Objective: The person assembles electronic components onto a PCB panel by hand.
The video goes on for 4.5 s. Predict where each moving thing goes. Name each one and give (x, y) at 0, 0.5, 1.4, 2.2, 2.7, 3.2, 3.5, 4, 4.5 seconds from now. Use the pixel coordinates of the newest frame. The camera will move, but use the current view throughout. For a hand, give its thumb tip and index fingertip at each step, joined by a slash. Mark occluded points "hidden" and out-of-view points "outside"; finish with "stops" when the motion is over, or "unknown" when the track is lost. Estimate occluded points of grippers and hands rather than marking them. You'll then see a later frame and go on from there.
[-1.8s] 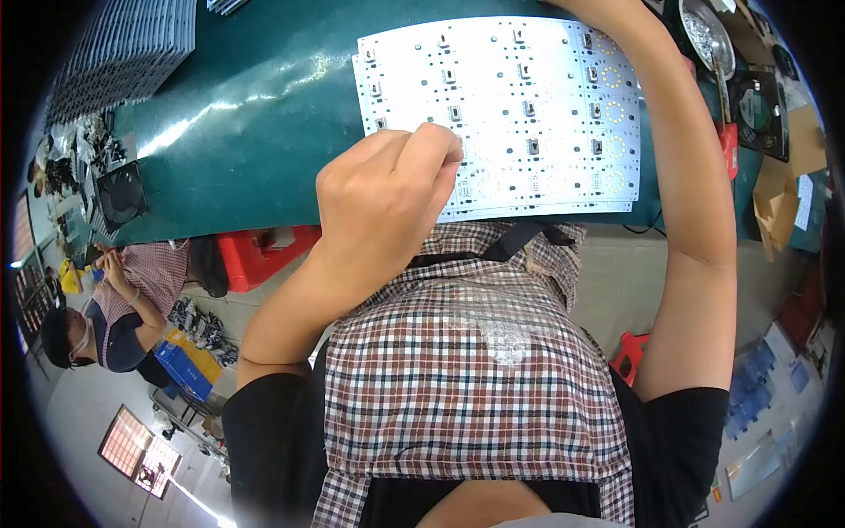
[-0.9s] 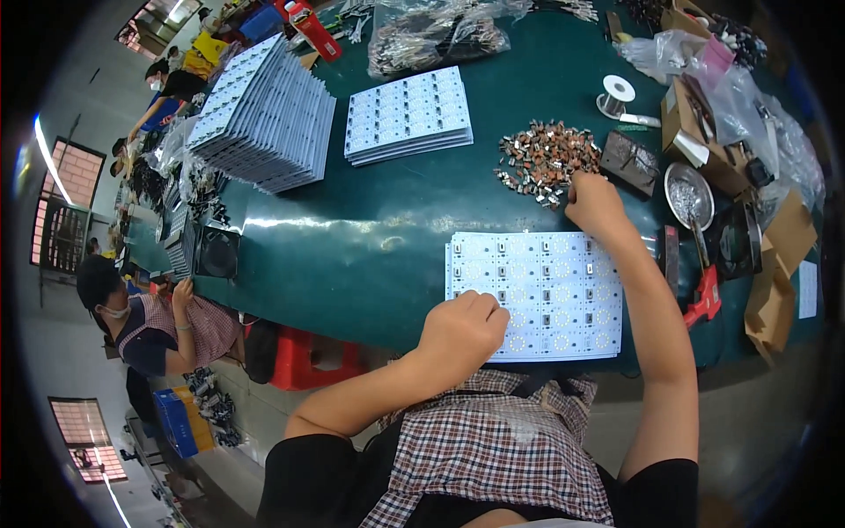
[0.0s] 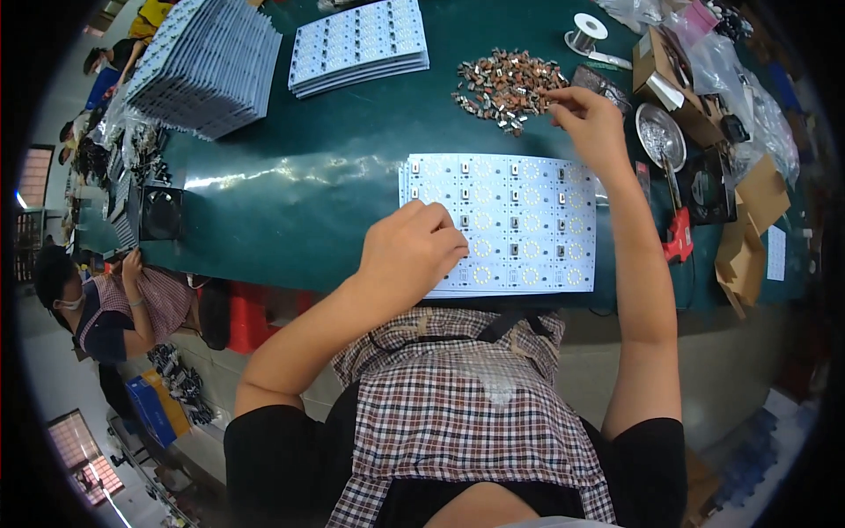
small metal USB connector: (547, 99) (585, 182) (574, 272) (564, 274) stops
small metal USB connector: hidden hidden hidden (459, 210) (453, 245) (459, 259) (441, 264) (425, 271) (416, 277)
left hand: (457, 253)/(456, 247) (459, 115)/(465, 107) (444, 99)/(438, 94) (452, 221)/(459, 203) (442, 252)/(451, 232) (448, 266)/(453, 245) (432, 271)/(436, 254) (420, 273)/(429, 259) (408, 282)/(406, 274)
right hand: (551, 110)/(548, 97) (593, 186)/(583, 171) (587, 279)/(583, 268) (579, 288)/(577, 275) (581, 283)/(576, 270) (583, 283)/(581, 277) (601, 177)/(607, 170) (573, 124)/(578, 122) (578, 109)/(575, 96)

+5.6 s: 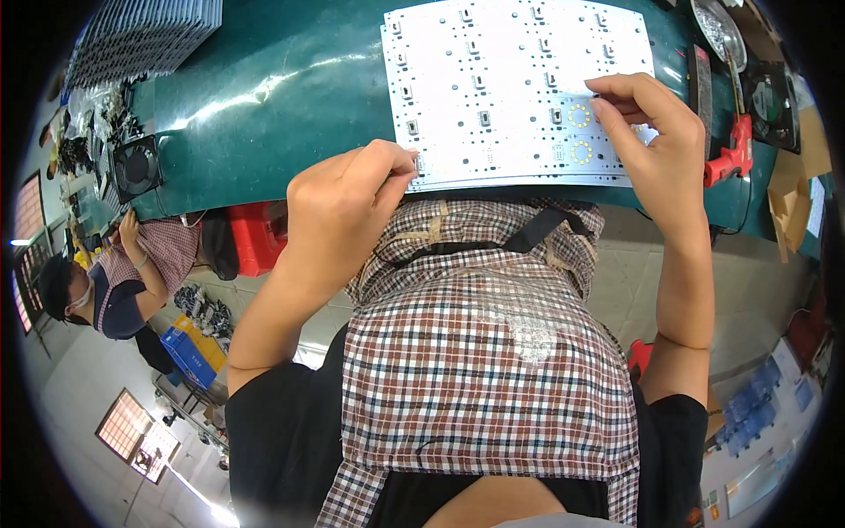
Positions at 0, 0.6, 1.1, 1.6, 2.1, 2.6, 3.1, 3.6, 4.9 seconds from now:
small metal USB connector: (597, 95) (592, 95) (593, 96) (595, 101) (608, 97) (607, 121) (584, 156) (590, 152) (573, 149)
small metal USB connector: hidden hidden hidden hidden hidden hidden hidden (441, 23) (470, 132)
left hand: (401, 171)/(398, 164) (405, 173)/(405, 166) (409, 173)/(415, 165) (408, 161)/(401, 160) (415, 162)/(412, 157) outside outside (424, 26)/(440, 10) (446, 146)/(462, 117)
right hand: (598, 106)/(594, 87) (594, 104)/(591, 87) (594, 105)/(592, 87) (598, 109)/(594, 90) (609, 109)/(602, 87) (610, 130)/(602, 105) (591, 167)/(583, 143) (600, 153)/(598, 135) (579, 163)/(574, 139)

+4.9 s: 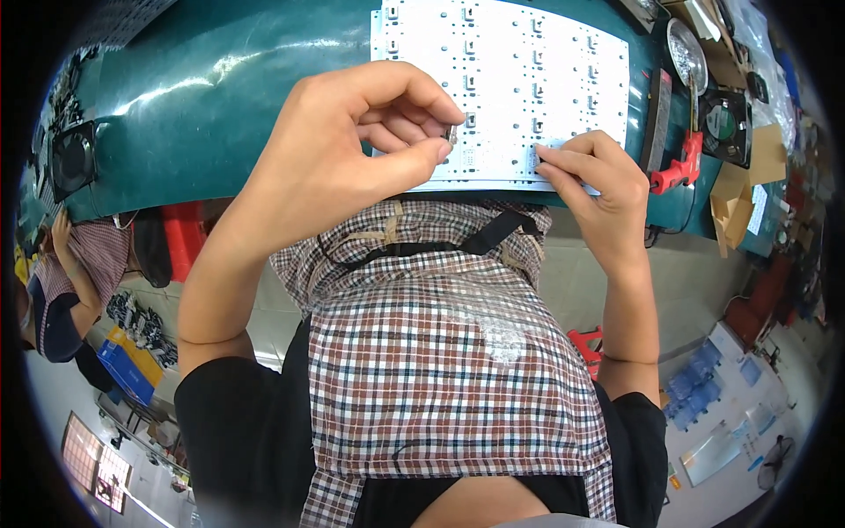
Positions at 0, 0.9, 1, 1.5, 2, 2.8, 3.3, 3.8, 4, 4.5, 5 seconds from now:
small metal USB connector: (539, 156) (542, 157) (539, 157) (534, 159) (526, 157) (514, 155) (512, 154) (509, 155) stops
small metal USB connector: (452, 133) (464, 158) (463, 159) (460, 164) (454, 154) (439, 150) (436, 151) (430, 148) (429, 148) (424, 150) (417, 151)
left hand: (425, 145)/(444, 117) (441, 166)/(459, 144) (441, 170)/(460, 145) (440, 172)/(457, 153) (446, 163)/(457, 149) (437, 160)/(448, 146) (436, 161)/(444, 148) (428, 157)/(441, 143) (422, 156)/(434, 142) (423, 159)/(431, 146) (415, 161)/(430, 147)
right hand: (542, 169)/(542, 146) (547, 172)/(549, 153) (547, 172)/(546, 153) (544, 171)/(545, 159) (539, 164)/(544, 160) (534, 166)/(537, 160) (533, 168)/(535, 160) stops

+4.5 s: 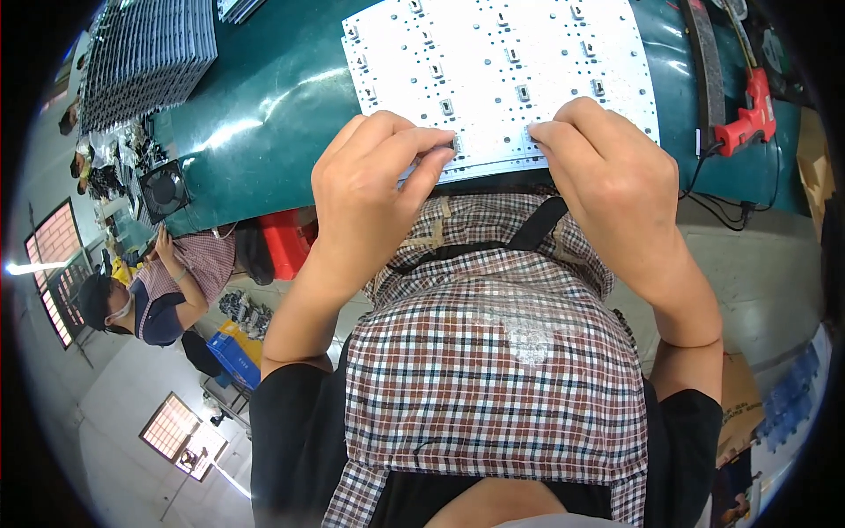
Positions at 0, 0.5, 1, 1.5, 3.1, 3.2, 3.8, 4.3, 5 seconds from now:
white LED circuit board panel: (490, 69) (490, 69) (490, 69) (490, 69) outside outside outside outside outside
small metal USB connector: (446, 107) (446, 107) (446, 107) (446, 107) (287, 9) outside outside outside outside
small metal USB connector: hidden hidden hidden hidden (295, 70) (281, 59) outside hidden hidden
small metal USB connector: (532, 133) (531, 132) (528, 131) (525, 130) outside outside outside outside outside
small metal USB connector: (453, 144) (451, 144) (447, 143) hidden (255, 38) (243, 27) outside outside outside
left hand: (441, 155)/(440, 141) (436, 158)/(440, 142) (435, 155)/(438, 141) (438, 156)/(437, 155) (276, 72)/(283, 40) (259, 58)/(266, 27) (227, 2)/outside (220, 1)/outside outside
right hand: (560, 148)/(551, 135) (555, 149)/(546, 136) (555, 149)/(545, 136) (553, 148)/(544, 138) outside outside outside outside outside

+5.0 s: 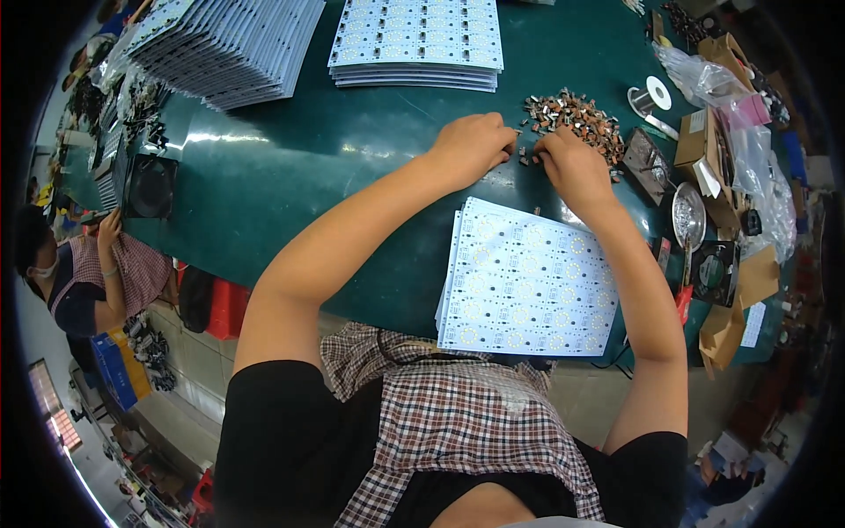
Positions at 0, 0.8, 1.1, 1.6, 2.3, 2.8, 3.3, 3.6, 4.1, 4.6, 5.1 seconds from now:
small metal USB connector: hidden (619, 220) (612, 233) (599, 249) (595, 247) (590, 248) stops
small metal USB connector: hidden (475, 178) (475, 185) (491, 213) (502, 274) (508, 274) (512, 271) (513, 268) (513, 257) (513, 259) (485, 246)
left hand: (504, 159)/(506, 151) (476, 191)/(475, 180) (477, 197)/(478, 187) (495, 230)/(498, 217) (506, 284)/(512, 270) (509, 281)/(517, 266) (511, 277)/(520, 260) (511, 276)/(520, 259) (510, 267)/(522, 251) (509, 265)/(516, 250) (485, 262)/(492, 242)
right hand: (547, 155)/(544, 152) (617, 224)/(614, 212) (620, 231)/(616, 218) (607, 254)/(600, 238) (597, 255)/(593, 242) (592, 255)/(593, 242) (593, 256)/(592, 246) (594, 257)/(597, 251) (591, 252)/(594, 246) (604, 225)/(607, 216) (571, 183)/(571, 173)

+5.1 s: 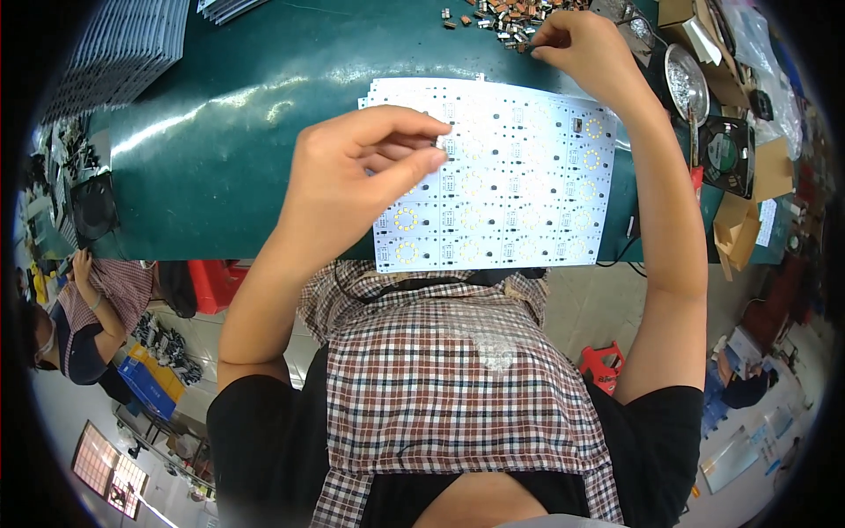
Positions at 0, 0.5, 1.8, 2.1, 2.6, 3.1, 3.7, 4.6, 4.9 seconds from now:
small metal USB connector: (440, 141) (373, 112) (365, 110) (375, 106) (376, 114) (376, 114) (376, 114) hidden hidden
small metal USB connector: (531, 49) (542, 24) (512, 140) (514, 139) (552, 125) (544, 119) (536, 116) stops
small metal USB connector: hidden hidden hidden hidden (446, 23) hidden hidden (457, 105) (451, 107)
left hand: (433, 162)/(440, 132) (369, 124)/(367, 101) (361, 115)/(360, 108) (364, 117)/(361, 109) (429, 31)/(431, 19) (442, 17)/(435, 10) (412, 15)/(420, 10) (445, 122)/(455, 92) (444, 122)/(450, 93)
right hand: (542, 50)/(540, 38) (544, 30)/(548, 23) (532, 154)/(523, 142) (534, 153)/(525, 142) (554, 134)/(542, 110) (550, 129)/(546, 110) (545, 127)/(538, 108) (547, 125)/(547, 117) (555, 98)/(554, 89)

